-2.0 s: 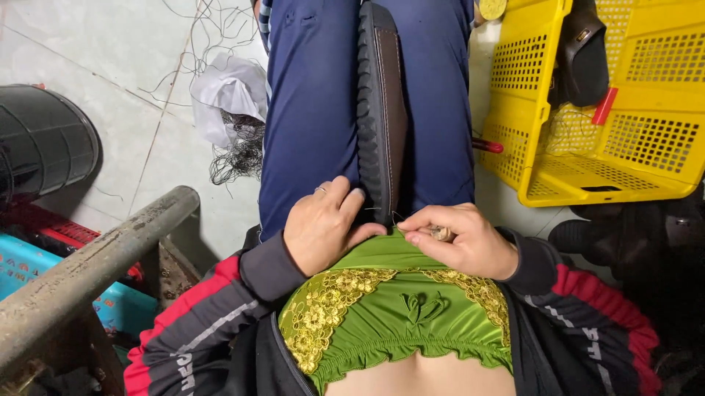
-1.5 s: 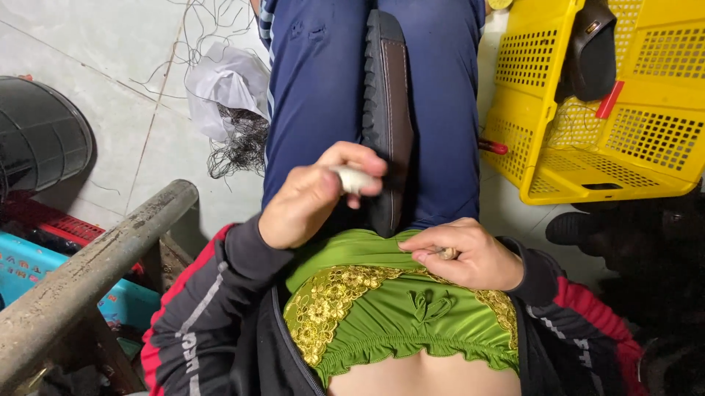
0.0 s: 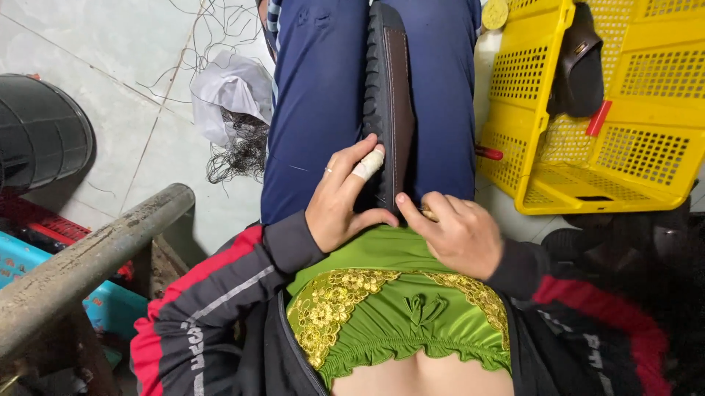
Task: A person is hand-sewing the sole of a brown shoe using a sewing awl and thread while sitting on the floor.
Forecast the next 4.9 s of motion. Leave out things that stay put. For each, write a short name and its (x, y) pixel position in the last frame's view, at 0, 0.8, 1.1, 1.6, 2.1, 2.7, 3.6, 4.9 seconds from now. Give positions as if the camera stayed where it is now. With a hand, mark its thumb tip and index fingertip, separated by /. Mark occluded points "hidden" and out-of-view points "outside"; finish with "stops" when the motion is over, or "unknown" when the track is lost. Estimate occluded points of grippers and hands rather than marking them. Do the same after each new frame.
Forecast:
brown sandal with black sole: (389, 112) (378, 119) (382, 116) (387, 122) (386, 125) (399, 126) (390, 114) (394, 118)
sewing awl: (427, 212) (435, 217) (468, 212) (437, 217) (441, 225) (446, 235) (425, 202) (449, 213)
thin sewing thread: (301, 169) (382, 194) (412, 204) (406, 217) (398, 219) (387, 176) hidden (419, 217)
left hand: (401, 226)/(383, 147) (382, 225)/(377, 203) (400, 223)/(403, 188) (393, 241)/(400, 233) (382, 223)/(362, 197) (367, 83)/(403, 110) (406, 221)/(394, 158) (412, 229)/(415, 221)
right hand: (431, 214)/(397, 196) (423, 219)/(402, 202) (467, 219)/(435, 195) (436, 227)/(427, 208) (538, 200)/(529, 183) (430, 229)/(413, 226) (431, 210)/(406, 193) (448, 225)/(426, 212)

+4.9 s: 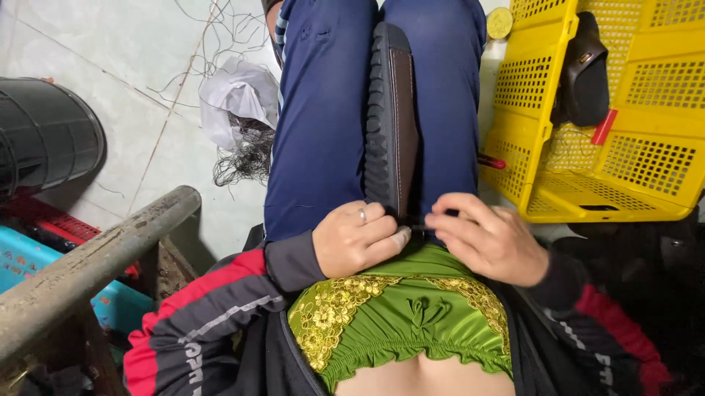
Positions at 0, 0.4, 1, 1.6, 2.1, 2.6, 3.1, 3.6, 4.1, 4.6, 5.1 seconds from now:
sewing awl: (446, 223) hidden hidden (451, 248) (440, 216) (428, 209) (426, 220) (455, 223) (551, 134) (444, 235) (435, 206)
thin sewing thread: (415, 228) (409, 226) (406, 219) (406, 224) (346, 193) (295, 167) (355, 201) (416, 236) (399, 222) (357, 197) (304, 165)
left hand: (408, 240)/(412, 232) (391, 246)/(388, 241) (395, 238)/(388, 237) (378, 211)/(394, 227) (316, 104)/(310, 135) (401, 226)/(390, 163) (378, 224)/(378, 214) (408, 229)/(410, 224) (383, 228)/(367, 198) (375, 116)/(392, 154) (380, 218)/(370, 160)
right hand: (445, 235)/(423, 222) (637, 163)/(625, 156) (492, 217)/(480, 212) (435, 253)/(420, 240) (433, 226)/(408, 208) (434, 217)/(403, 200) (412, 224)/(411, 205) (452, 236)/(425, 225) (575, 177)/(566, 155) (423, 237)/(411, 233) (439, 219)/(408, 201)

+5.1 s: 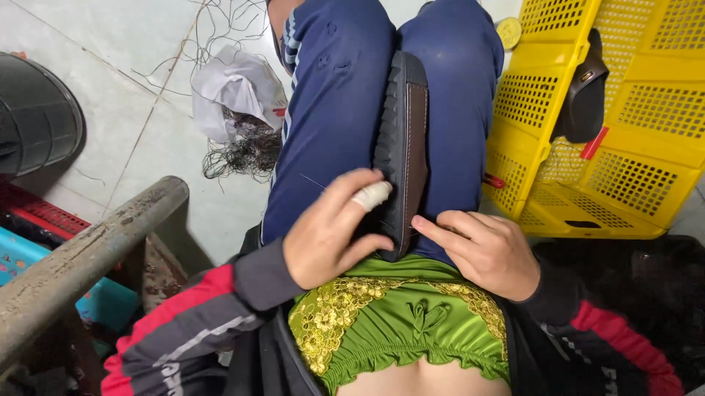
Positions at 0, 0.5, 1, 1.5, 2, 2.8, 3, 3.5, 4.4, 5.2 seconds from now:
sewing awl: (444, 225) (442, 228) (439, 231) (447, 230) (430, 226) (468, 227) (469, 240) (460, 235) (444, 226) (467, 224)
thin sewing thread: (314, 181) (307, 195) (302, 214) (297, 233) (342, 234) (413, 234) (430, 235) (453, 222) (415, 225) (425, 224)
left hand: (390, 239)/(384, 181) (398, 242)/(369, 233) (401, 248)/(393, 186) (382, 262)/(379, 255) (399, 254)/(389, 179) (405, 242)/(400, 208) (404, 248)/(419, 230) (399, 253)/(405, 239) (353, 105)/(358, 131) (397, 239)/(371, 237)
right hand: (447, 238)/(417, 219) (426, 236)/(411, 213) (440, 232)/(405, 221) (428, 243)/(413, 222) (418, 231)/(404, 218) (469, 230)/(433, 212) (469, 247)/(436, 232) (645, 179)/(628, 179) (432, 239)/(417, 213) (418, 224)/(413, 208)

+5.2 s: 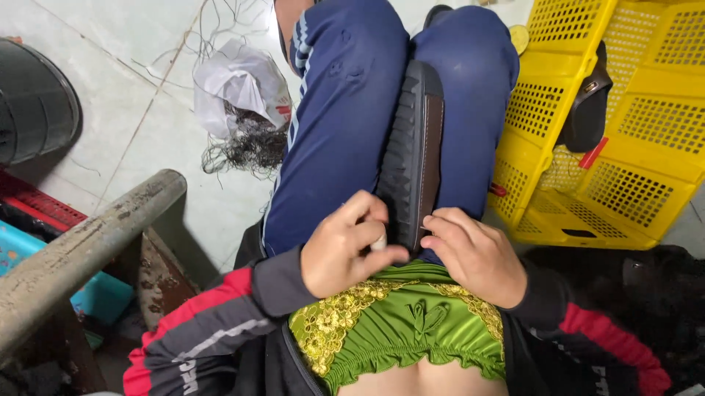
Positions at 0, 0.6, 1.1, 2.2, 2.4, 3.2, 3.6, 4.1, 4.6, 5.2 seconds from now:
brown sandal with black sole: (412, 160) (407, 159) (409, 163) (410, 166) (408, 160) (408, 164) (408, 166) (417, 167) (421, 171) (409, 166)
sewing awl: (476, 238) (492, 237) hidden (455, 228) (441, 222) (504, 221) (462, 247) (465, 232) (445, 234) (460, 223)
thin sewing thread: (436, 238) (440, 235) (451, 230) (335, 183) (312, 173) (438, 220) (420, 243) (426, 233) (434, 233) hidden
left hand: (408, 252)/(381, 249) (415, 248)/(431, 219) (407, 257)/(401, 232) (404, 239)/(405, 181) (410, 241)/(408, 180) (418, 247)/(422, 206) (404, 259)/(413, 251) (399, 241)/(393, 250) (393, 108)/(405, 149) (405, 236)/(403, 183)
right hand: (427, 235)/(423, 219) (496, 250)/(466, 229) (632, 189)/(621, 190) (453, 232)/(421, 216) (439, 227)/(416, 214) (492, 244)/(455, 215) (459, 249)/(452, 238) (454, 248)/(451, 207) (444, 234)/(428, 223) (457, 231)/(427, 206)

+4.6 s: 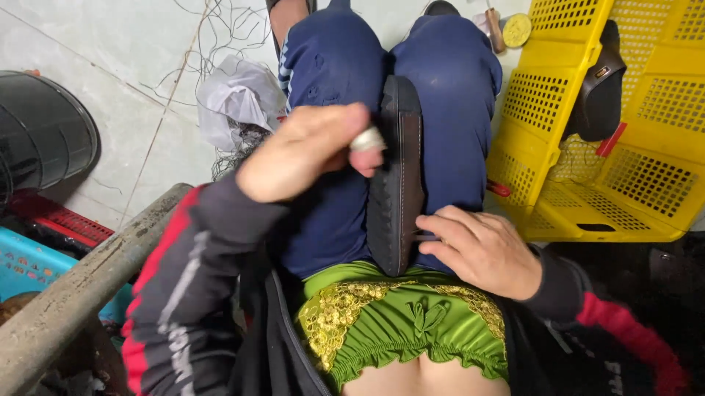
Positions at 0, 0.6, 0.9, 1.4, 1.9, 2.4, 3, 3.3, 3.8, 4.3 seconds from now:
sewing awl: (432, 236) (448, 225) (448, 226) (448, 228) (448, 233) (457, 242) (469, 255) (447, 231) (455, 227) (424, 221)
thin sewing thread: (412, 238) hidden hidden hidden (407, 240) (422, 226) (410, 233) (366, 214) (312, 192) hidden
left hand: (363, 115)/(381, 154) (392, 240)/(385, 187) (397, 234)/(375, 201) (385, 240)/(383, 215) (396, 258)/(405, 248) (400, 259)/(399, 235) (396, 156)/(409, 195) (324, 80)/(338, 118) (393, 245)/(391, 178) (396, 239)/(389, 172)
right hand: (432, 237)/(414, 226) (447, 233)/(413, 209) (418, 223)/(410, 215) (435, 239)/(415, 218) (444, 245)/(433, 230) (489, 227)/(484, 189) (439, 257)/(429, 251) (429, 245)/(414, 211) (451, 235)/(417, 212) (424, 230)/(412, 210)

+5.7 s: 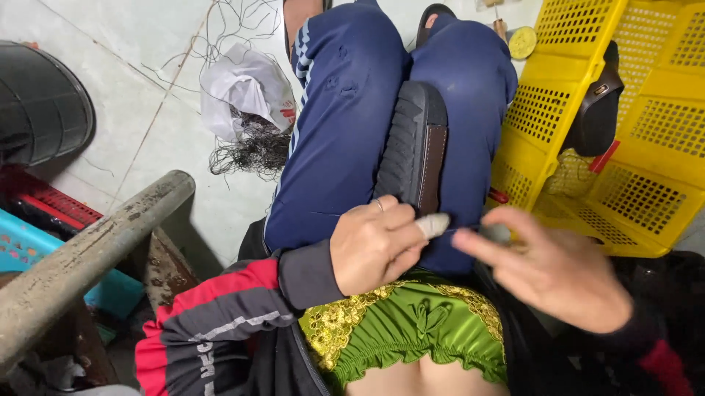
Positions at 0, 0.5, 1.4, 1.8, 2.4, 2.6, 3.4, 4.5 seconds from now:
sewing awl: (492, 233) (481, 239) (460, 250) (463, 243) (467, 232) (469, 229) hidden (687, 177)
thin sewing thread: (449, 231) (425, 242) (421, 244) (428, 232) hidden hidden hidden (439, 221)
left hand: (416, 242)/(436, 216) (418, 258)/(417, 249) (420, 256)/(410, 255) (396, 237)/(377, 218) (389, 70)/(418, 105) (315, 73)/(290, 84) (409, 249)/(395, 242) (417, 248)/(417, 232)
right hand: (504, 261)/(468, 230) (571, 228)/(581, 222) (463, 243)/(452, 240) (523, 228)/(520, 191) (442, 254)/(438, 233) (459, 239)/(435, 215) (435, 231)/(429, 211) (631, 190)/(632, 182)

